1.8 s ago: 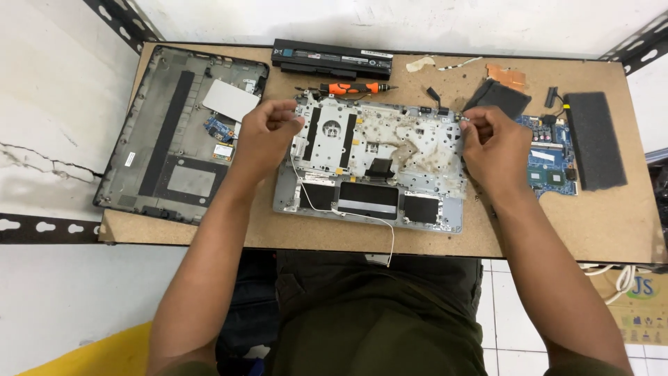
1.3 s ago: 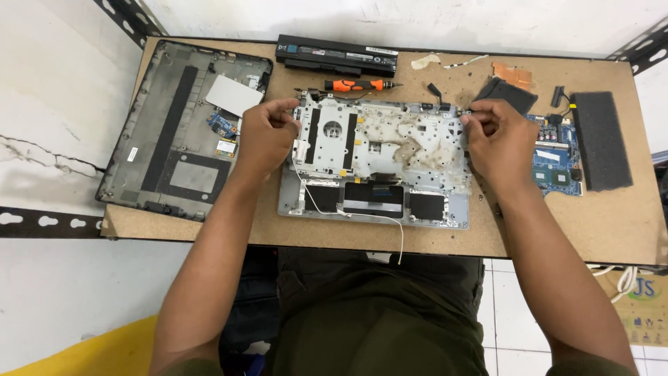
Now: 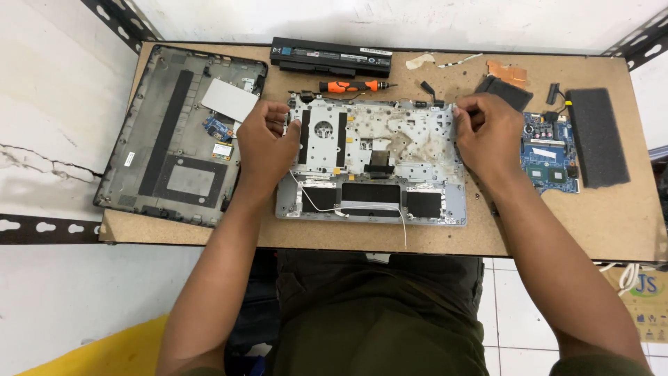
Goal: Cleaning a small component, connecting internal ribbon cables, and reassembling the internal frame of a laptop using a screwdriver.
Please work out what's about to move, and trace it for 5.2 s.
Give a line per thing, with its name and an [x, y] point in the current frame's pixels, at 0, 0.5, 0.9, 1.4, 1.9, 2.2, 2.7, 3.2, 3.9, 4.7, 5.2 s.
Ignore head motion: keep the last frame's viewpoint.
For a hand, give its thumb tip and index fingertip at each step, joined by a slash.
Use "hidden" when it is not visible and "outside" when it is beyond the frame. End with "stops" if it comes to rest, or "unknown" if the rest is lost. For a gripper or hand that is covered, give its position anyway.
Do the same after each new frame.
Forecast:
short black ribbon cable: [379, 164] [379, 164] [379, 164] [376, 163] [381, 161] [383, 157] [383, 156] [383, 153] [379, 143] [373, 200] [382, 158]
left hand: [296, 127]/[289, 116] [296, 130]/[294, 118] [324, 135]/[330, 127] [358, 175]/[362, 162] [367, 166]/[383, 132] [364, 161]/[385, 136] [364, 160]/[383, 140] [370, 151]/[378, 144] [378, 145]/[377, 142] [364, 201]/[374, 198] [371, 161]/[380, 146]
right hand: [458, 105]/[459, 103] [455, 113]/[455, 108] [400, 173]/[391, 151] [392, 171]/[385, 149] [404, 174]/[392, 137] [406, 174]/[392, 141] [406, 173]/[390, 148] [411, 178]/[389, 142] [412, 172]/[398, 169] [398, 170]/[391, 170] [405, 164]/[394, 153]

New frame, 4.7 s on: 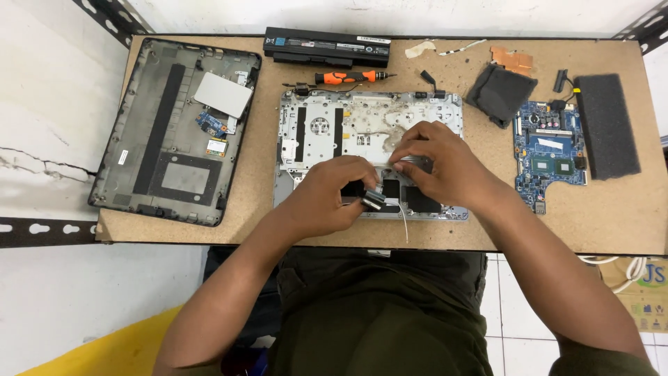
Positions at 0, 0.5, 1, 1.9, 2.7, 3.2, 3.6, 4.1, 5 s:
short black ribbon cable: [372, 197] [382, 152] stops
left hand: [363, 197]/[372, 194] [370, 155]/[379, 140] [367, 160]/[369, 134] [300, 158]/[300, 149] [280, 152]/[295, 143] [278, 150]/[284, 138] [281, 148]/[283, 128] [312, 75]/[312, 67] [314, 80]/[316, 81]
right hand: [398, 165]/[391, 164] [406, 158]/[393, 147] [409, 159]/[396, 150] [425, 162]/[416, 154] [419, 148]/[415, 142] [417, 143]/[415, 136] [421, 140]/[423, 132] [414, 102]/[415, 96] [522, 69]/[531, 55]

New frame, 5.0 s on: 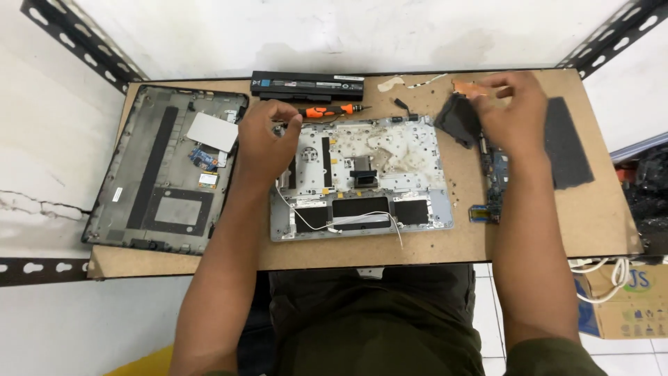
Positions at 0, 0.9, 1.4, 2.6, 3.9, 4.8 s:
left hand: [296, 116]/[298, 116] [273, 98]/[301, 115] [276, 129]/[279, 128] [301, 155]/[280, 142] [332, 116]/[337, 109] [321, 124]/[323, 119]
right hand: [478, 97]/[484, 86] [387, 156]/[379, 147] [383, 159]/[377, 149] [467, 181]/[463, 180] [467, 200]/[457, 201] [473, 198]/[461, 203]

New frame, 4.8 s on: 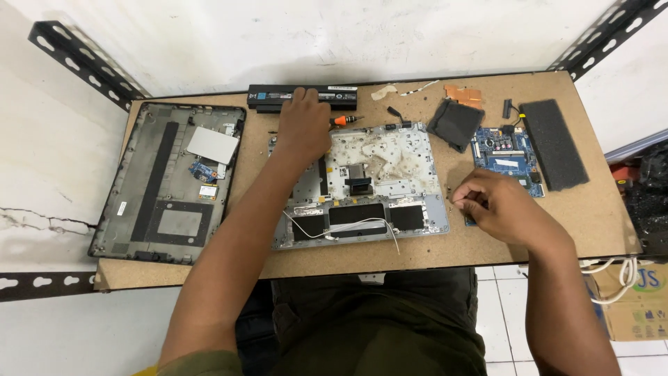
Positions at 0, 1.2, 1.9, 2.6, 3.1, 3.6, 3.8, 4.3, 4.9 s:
orange and black screwdriver: [333, 122] [370, 161] [364, 162] [320, 155] [262, 120] [229, 122] [231, 126] [228, 128] [247, 118]
left hand: [317, 133]/[318, 128] [358, 167]/[368, 156] [356, 167]/[363, 154] [324, 158]/[321, 143] [265, 119]/[264, 112] [235, 110]/[245, 116] [240, 116]/[243, 119] [238, 116]/[239, 122] [266, 114]/[257, 138]
right hand: [467, 202]/[456, 207] [429, 152]/[427, 148] [424, 144]/[424, 143] [387, 129]/[390, 123] [336, 112]/[338, 103] [284, 122]/[287, 119] [282, 125]/[282, 123] [276, 132]/[279, 134] [288, 139]/[287, 141]

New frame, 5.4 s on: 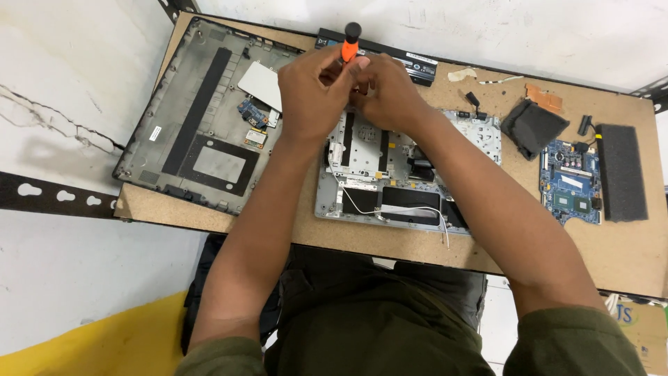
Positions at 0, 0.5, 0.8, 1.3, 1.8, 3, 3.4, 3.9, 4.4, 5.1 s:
orange and black screwdriver: [349, 53] [337, 51] [341, 55] [336, 56] [346, 54] [309, 50] [320, 59] [325, 59] [329, 58] [343, 57]
left hand: [368, 59]/[362, 52] [356, 56]/[349, 46] [356, 61]/[352, 53] [354, 59]/[345, 58] [365, 59]/[355, 61] [319, 43]/[317, 61] [336, 55]/[321, 76] [344, 59]/[331, 74] [348, 58]/[332, 76] [359, 63]/[350, 62]
right hand: [349, 94]/[347, 99] [345, 93]/[337, 98] [348, 94]/[357, 101] [349, 95]/[358, 104] [361, 80]/[383, 90] [345, 83]/[351, 87] [345, 95]/[346, 95] [349, 96]/[347, 105] [358, 97]/[338, 102] [349, 48]/[337, 31]

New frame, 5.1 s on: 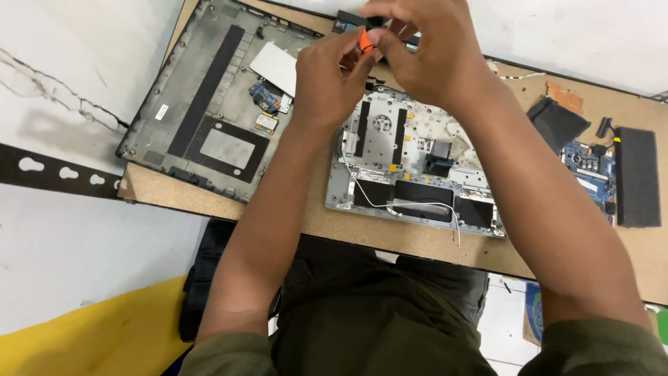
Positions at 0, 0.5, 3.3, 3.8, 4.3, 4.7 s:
left hand: [382, 49]/[372, 48] [374, 56]/[366, 43] [381, 51]/[376, 53] [380, 47]/[371, 48] [381, 50]/[371, 54] [386, 52]/[364, 60]
right hand: [374, 32]/[362, 13] [363, 26]/[387, 23] unknown

